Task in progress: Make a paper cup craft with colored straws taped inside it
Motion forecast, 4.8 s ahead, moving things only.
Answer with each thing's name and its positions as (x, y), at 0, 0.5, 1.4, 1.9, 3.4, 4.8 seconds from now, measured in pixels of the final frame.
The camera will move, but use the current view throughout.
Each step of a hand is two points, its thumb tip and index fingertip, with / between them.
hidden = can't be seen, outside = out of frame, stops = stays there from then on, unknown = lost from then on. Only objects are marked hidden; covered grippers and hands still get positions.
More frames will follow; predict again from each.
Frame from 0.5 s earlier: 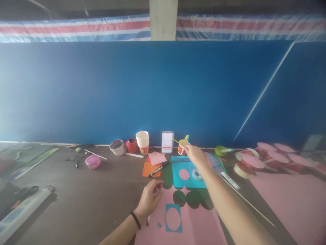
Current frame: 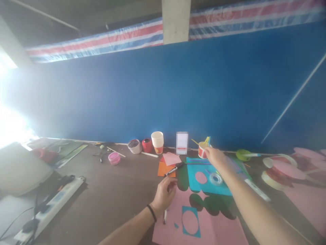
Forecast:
paper cup with colored straws: (203, 150) (205, 148) (220, 136) (210, 136) (209, 147) (209, 147)
red and white paper cup: (157, 138) (158, 138) (194, 133) hidden (207, 154) (207, 154)
left hand: (174, 184)/(177, 181) (158, 138)/(158, 135) (191, 135)/(190, 135) unknown
right hand: (205, 152)/(206, 152) (209, 150)/(208, 151) (226, 140)/(224, 139) (216, 138)/(215, 140) (211, 218)/(205, 218) (212, 243)/(200, 234)

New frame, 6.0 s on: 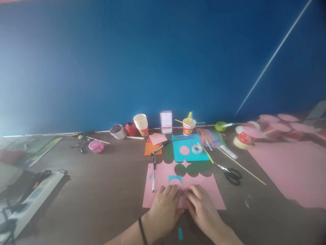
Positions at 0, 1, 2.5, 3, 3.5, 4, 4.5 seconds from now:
left hand: (182, 209)/(184, 191) (182, 211)/(183, 192) (178, 212)/(183, 190) (180, 214)/(181, 189) (183, 215)/(182, 193) (167, 211)/(180, 191) (164, 208)/(180, 192)
right hand: (190, 198)/(182, 195) (198, 201)/(190, 198) (194, 201)/(185, 194) (191, 188)/(179, 181) stops

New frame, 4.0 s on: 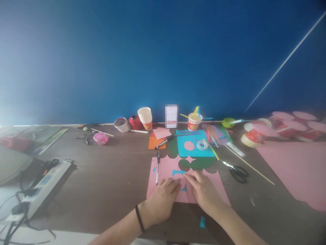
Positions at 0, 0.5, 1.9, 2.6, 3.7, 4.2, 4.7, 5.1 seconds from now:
white pen with black grip: (157, 168) (157, 168) (157, 168) (150, 153) (155, 145) (163, 146) (167, 149) (180, 163)
left hand: (170, 203)/(184, 185) (168, 200)/(184, 186) (189, 204)/(186, 186) (188, 203)/(185, 184) (188, 201)/(188, 182) (188, 203)/(187, 183) (187, 201)/(186, 186) (191, 208)/(186, 183)
right hand: (195, 184)/(183, 175) (196, 184)/(184, 175) (171, 169)/(172, 172) (160, 159)/(155, 158) (156, 150)/(156, 155) (162, 146)/(162, 152) (169, 140)/(167, 140) (182, 153)/(183, 159)

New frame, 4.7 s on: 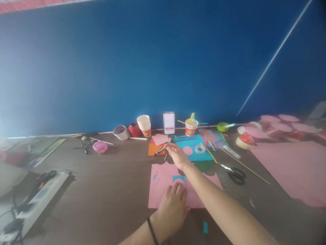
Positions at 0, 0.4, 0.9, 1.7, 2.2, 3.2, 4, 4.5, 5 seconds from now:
white pen with black grip: (167, 154) (180, 167) (186, 173) (184, 170) stops
left hand: (189, 206)/(187, 191) (193, 213)/(187, 188) (201, 220)/(187, 184) (199, 229)/(187, 189) (199, 227)/(187, 188) (198, 226)/(188, 188) stops
right hand: (168, 145)/(166, 146) (181, 157)/(183, 163) (178, 173)/(180, 178) (176, 173)/(179, 179) (176, 174)/(178, 179) (177, 172)/(179, 178) stops

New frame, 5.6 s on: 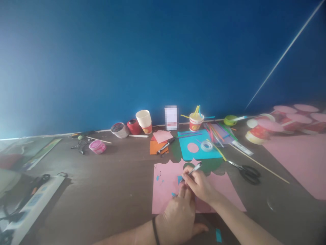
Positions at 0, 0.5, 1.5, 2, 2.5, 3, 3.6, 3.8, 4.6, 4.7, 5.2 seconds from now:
white pen with black grip: (193, 170) (193, 170) (193, 170) (194, 169) (194, 169) (195, 168) (196, 168) (197, 168) (199, 168) stops
right hand: (184, 173)/(186, 179) (184, 173)/(186, 179) (186, 172)/(187, 178) (186, 171)/(188, 178) (186, 171)/(189, 177) (187, 170)/(189, 176) (188, 170)/(192, 176) (189, 169)/(192, 176) (191, 169)/(195, 177) stops

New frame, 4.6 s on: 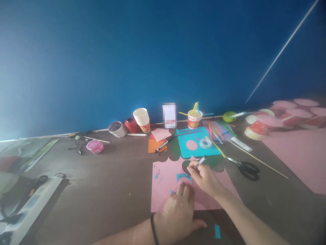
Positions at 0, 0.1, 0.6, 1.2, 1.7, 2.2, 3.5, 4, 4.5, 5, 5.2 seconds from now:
blue paper circle stencil: (183, 182) (183, 182) (183, 183) (183, 183) (183, 183) (183, 182) (189, 186) stops
white pen with black grip: (197, 166) (198, 166) (198, 166) (198, 166) (199, 166) (199, 166) (212, 183) (216, 190) (212, 192) stops
left hand: (206, 228)/(194, 190) (206, 228)/(194, 190) (207, 228)/(194, 190) (206, 228)/(194, 190) (206, 228)/(194, 190) (205, 226)/(195, 190) (186, 189)/(190, 195) (187, 189)/(191, 192) (188, 192)/(193, 192) stops
right hand: (190, 167)/(194, 174) (190, 167)/(194, 175) (191, 167)/(195, 174) (192, 167)/(196, 175) (192, 168)/(196, 175) (192, 169)/(197, 176) (201, 181)/(202, 188) (203, 187)/(202, 195) (200, 190)/(202, 199) stops

